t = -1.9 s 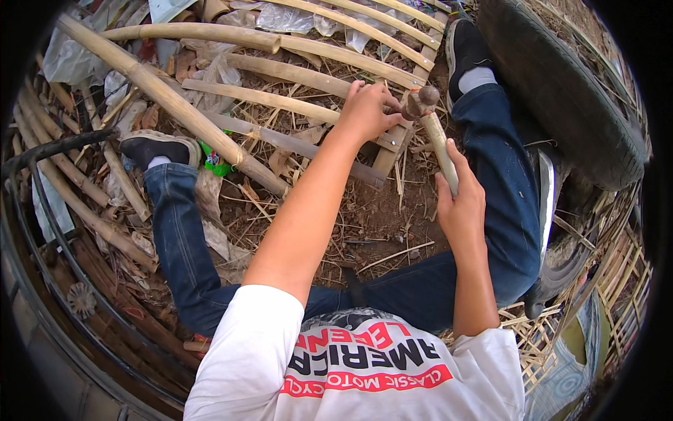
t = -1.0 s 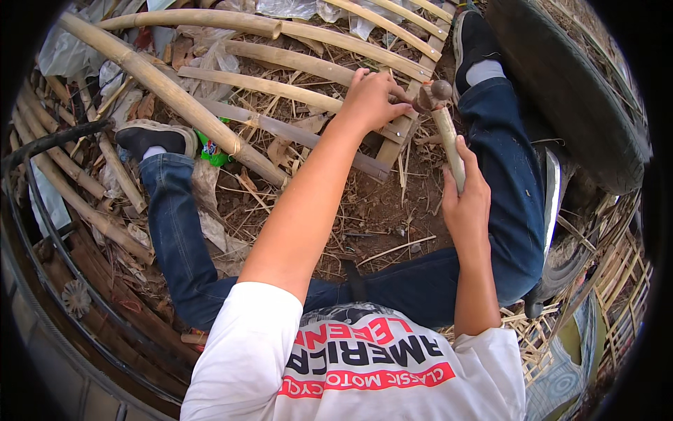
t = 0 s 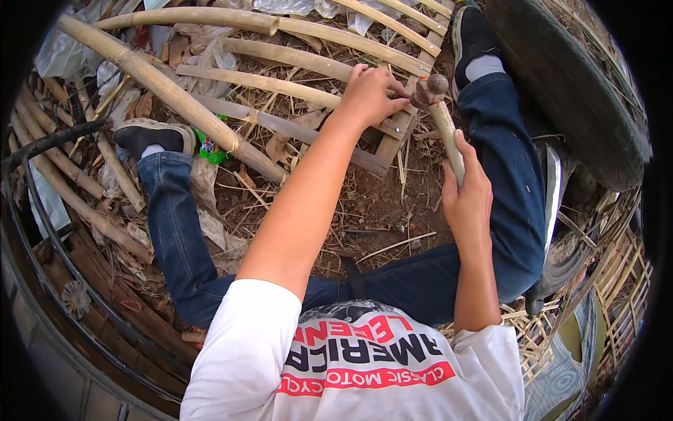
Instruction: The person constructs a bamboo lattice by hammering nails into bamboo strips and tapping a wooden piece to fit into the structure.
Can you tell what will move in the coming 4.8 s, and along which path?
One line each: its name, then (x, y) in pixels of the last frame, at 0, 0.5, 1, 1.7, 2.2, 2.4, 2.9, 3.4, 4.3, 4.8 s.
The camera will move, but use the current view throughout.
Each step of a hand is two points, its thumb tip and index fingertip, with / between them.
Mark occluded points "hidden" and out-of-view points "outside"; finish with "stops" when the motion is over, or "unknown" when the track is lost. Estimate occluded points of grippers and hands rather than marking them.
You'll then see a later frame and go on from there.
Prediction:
ball-peen hammer with wooden handle: (443, 118) (440, 118) (445, 119) (447, 116) (442, 123) (468, 120) (450, 126) (450, 114) (450, 114) (472, 109)
right hand: (453, 166)/(461, 131) (449, 170)/(458, 135) (455, 172)/(465, 136) (454, 164)/(462, 132) (450, 167)/(460, 135) (463, 166)/(483, 138) (451, 153)/(462, 133) (452, 137)/(460, 118) (452, 140)/(457, 123) (467, 131)/(475, 109)

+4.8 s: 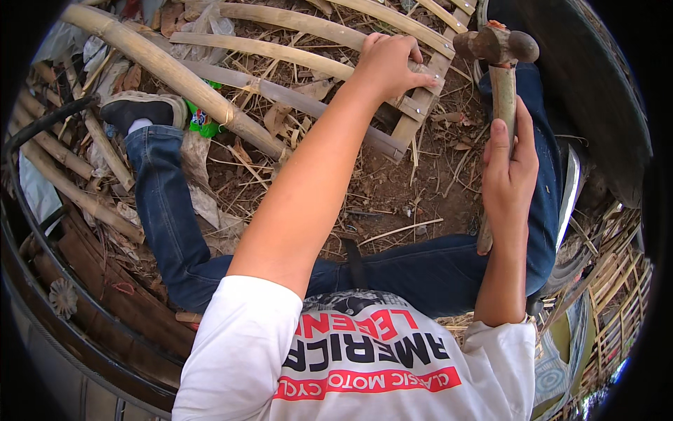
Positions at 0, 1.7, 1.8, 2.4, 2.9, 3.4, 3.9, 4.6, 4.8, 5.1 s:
ball-peen hammer with wooden handle: (504, 95) (468, 98) (489, 95) (490, 103) (472, 104) (468, 111) (486, 105) (576, 130) (569, 135) (558, 134)
left hand: (434, 85)/(415, 61) (435, 86)/(415, 61) (435, 86)/(415, 60) (435, 87)/(415, 61) (435, 90)/(414, 64) (433, 86)/(413, 61) (434, 84)/(412, 63) (421, 65)/(411, 36) (414, 94)/(402, 54) (437, 105)/(419, 78)
right hand: (497, 119)/(505, 95) (475, 124)/(486, 100) (482, 123)/(493, 99) (487, 126)/(495, 105) (474, 129)/(482, 109) (474, 128)/(483, 105) (476, 125)/(484, 104) (567, 148)/(565, 128) (565, 153)/(562, 133) (552, 155)/(549, 133)

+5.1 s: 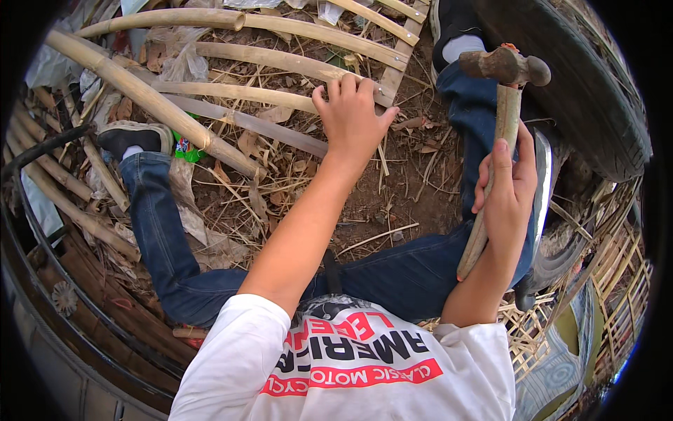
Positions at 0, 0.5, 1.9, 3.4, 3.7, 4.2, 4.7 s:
ball-peen hammer with wooden handle: (508, 116) (502, 117) (436, 108) (416, 108) (434, 84) (412, 92) (422, 69)
left hand: (394, 112)/(373, 89) (392, 104)/(376, 86) (370, 84)/(344, 70) (375, 86)/(346, 66) (367, 78)/(343, 67) (367, 72)/(348, 65) (369, 72)/(348, 64)
right hand: (501, 137)/(502, 118) (495, 142)/(495, 120) (432, 130)/(441, 112) (425, 126)/(433, 103) (429, 113)/(438, 89) (422, 106)/(432, 89) (426, 92)/(432, 72)

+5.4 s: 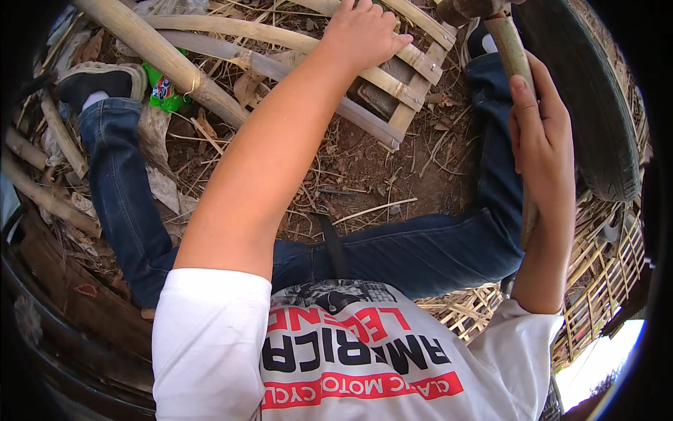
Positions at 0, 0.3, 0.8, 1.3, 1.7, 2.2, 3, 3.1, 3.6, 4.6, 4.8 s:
ball-peen hammer with wooden handle: (512, 53) (501, 78) (536, 53) (482, 94) (497, 95) (459, 78) (470, 100) (490, 114) (473, 108) (471, 74) (458, 50)
left hand: (410, 41)/(386, 25) (411, 41)/(386, 26) (404, 37)/(390, 23) (417, 44)/(396, 31) (417, 52)/(391, 28) (416, 58)/(380, 31) (408, 49)/(370, 27) (407, 48)/(370, 26) (408, 47)/(370, 26) (414, 42)/(382, 26) (414, 42)/(383, 26)
right hand: (515, 83)/(509, 66) (509, 101)/(503, 86) (514, 87)/(510, 68) (495, 104)/(496, 89) (483, 114)/(482, 114) (438, 84)/(448, 85) (460, 110)/(459, 114) (478, 124)/(472, 125) (461, 117)/(464, 122) (448, 91)/(466, 88) (428, 66)/(448, 68)

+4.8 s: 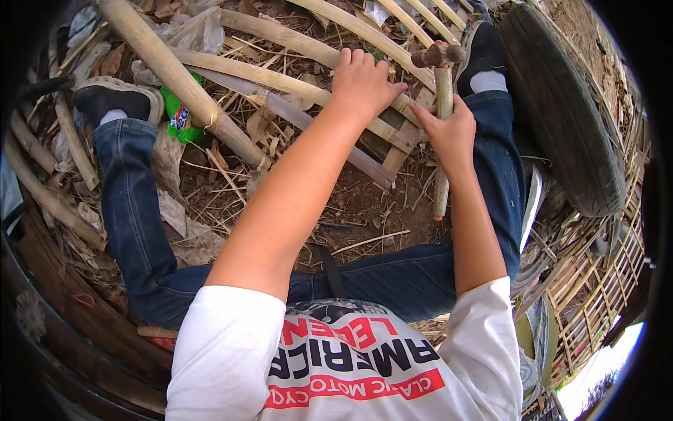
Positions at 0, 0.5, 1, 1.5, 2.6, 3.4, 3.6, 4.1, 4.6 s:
ball-peen hammer with wooden handle: (444, 91) (414, 91) (427, 90) (438, 99) (468, 132) (464, 133) (461, 134) stops
left hand: (405, 85)/(378, 70) (398, 87)/(372, 70) (404, 85)/(376, 70) (405, 97)/(382, 67) (424, 126)/(422, 93) (426, 129)/(422, 93) (428, 136)/(426, 94) (422, 157)/(425, 93) (412, 150)/(426, 91)
right hand: (417, 108)/(435, 108) (413, 109)/(429, 98) (420, 108)/(433, 98) (426, 111)/(437, 110) (461, 145)/(468, 148) (453, 144)/(460, 150) stops

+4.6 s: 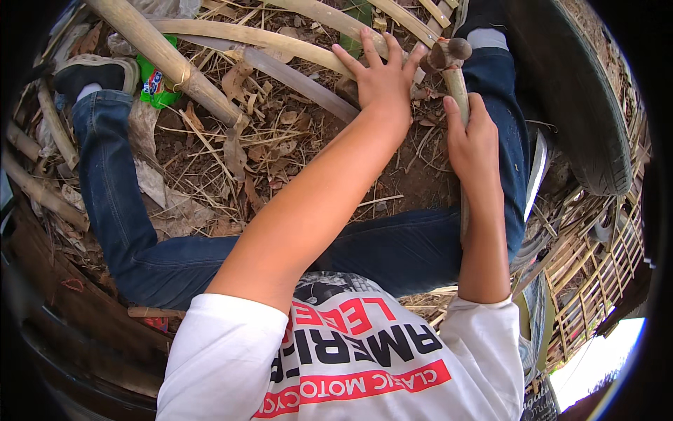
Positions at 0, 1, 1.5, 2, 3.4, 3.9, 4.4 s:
ball-peen hammer with wooden handle: (456, 88) (473, 91) (459, 92) (452, 83) (511, 59) (525, 80) (478, 92)
left hand: (405, 108)/(420, 45) (412, 110)/(419, 46) (398, 111)/(411, 60) (382, 103)/(391, 37) unknown
right hand: (453, 95)/(463, 107) (465, 99)/(463, 112) (452, 100)/(455, 108) (448, 93)/(456, 103) (497, 69)/(503, 90) (515, 87)/(514, 105) (477, 101)/(471, 112)

